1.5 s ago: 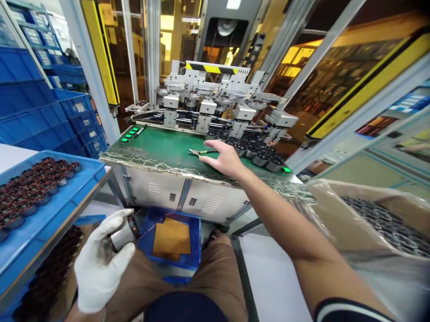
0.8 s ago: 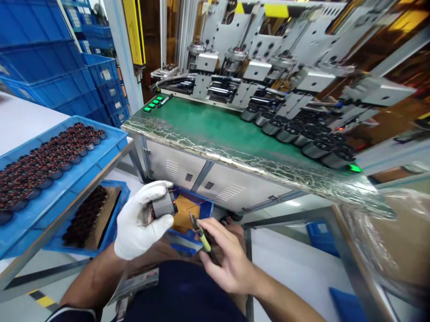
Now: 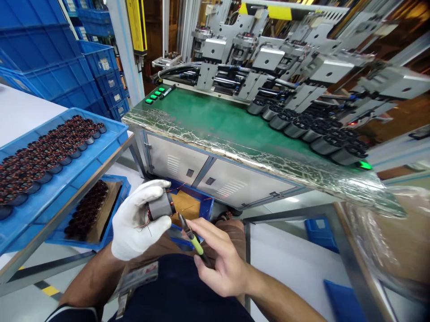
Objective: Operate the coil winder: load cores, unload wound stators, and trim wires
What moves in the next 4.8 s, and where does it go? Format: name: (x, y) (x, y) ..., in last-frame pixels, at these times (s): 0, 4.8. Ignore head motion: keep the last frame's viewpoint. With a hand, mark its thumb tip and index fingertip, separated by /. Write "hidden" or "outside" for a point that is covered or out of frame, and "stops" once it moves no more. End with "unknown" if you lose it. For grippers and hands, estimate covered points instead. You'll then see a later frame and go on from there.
left hand: (171, 219)/(164, 192) outside

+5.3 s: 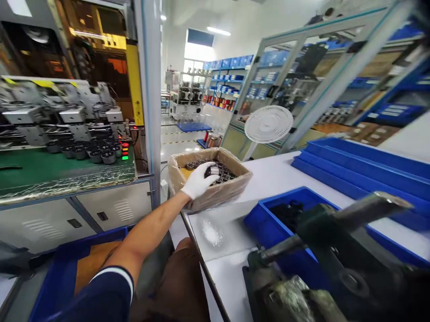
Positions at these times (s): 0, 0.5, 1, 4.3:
steel stator core: hidden (186, 249) (149, 270) (182, 253)
left hand: (213, 176)/(211, 166) (176, 235)/(194, 235) (158, 306)/(168, 241) (178, 279)/(193, 239)

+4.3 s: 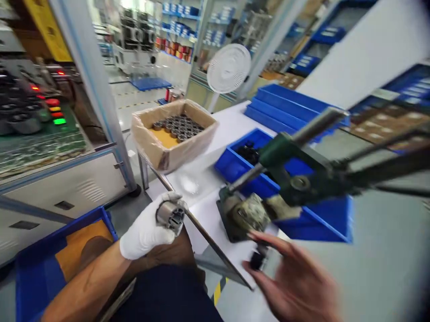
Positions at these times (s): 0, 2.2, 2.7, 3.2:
steel stator core: (171, 216) (196, 184) (254, 206) (259, 209)
black plastic insulator cap: hidden (198, 182) (256, 203) (262, 207)
press lever with red knob: (404, 191) (404, 191) (404, 191) outside
left hand: (173, 242)/(178, 199) (202, 190)/(202, 179) (259, 220)/(262, 196) (272, 226)/(266, 199)

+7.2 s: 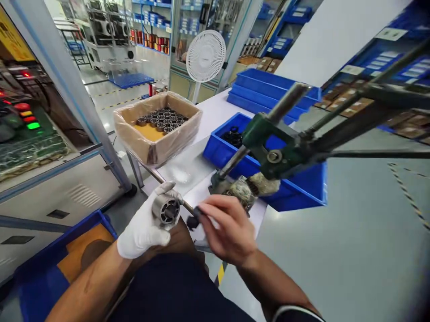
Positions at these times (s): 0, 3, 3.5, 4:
steel stator core: (167, 210) (162, 208) (155, 220) (161, 221)
left hand: (168, 238)/(172, 184) (175, 220)/(172, 193) (165, 238)/(167, 204) (181, 267)/(171, 202)

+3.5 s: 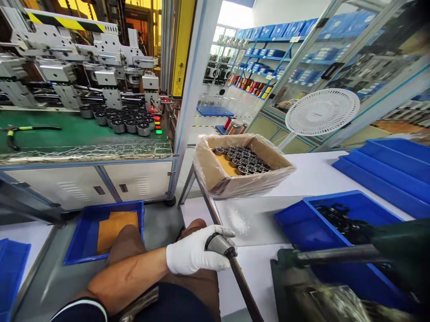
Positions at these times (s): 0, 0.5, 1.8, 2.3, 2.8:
steel stator core: (219, 246) (238, 256) hidden (272, 210) (301, 243)
black plastic insulator cap: hidden (275, 291) hidden (274, 207) (305, 242)
left hand: (232, 275)/(232, 239) outside/(250, 244) outside/(248, 296) (275, 227)/(275, 212) (301, 255)/(316, 237)

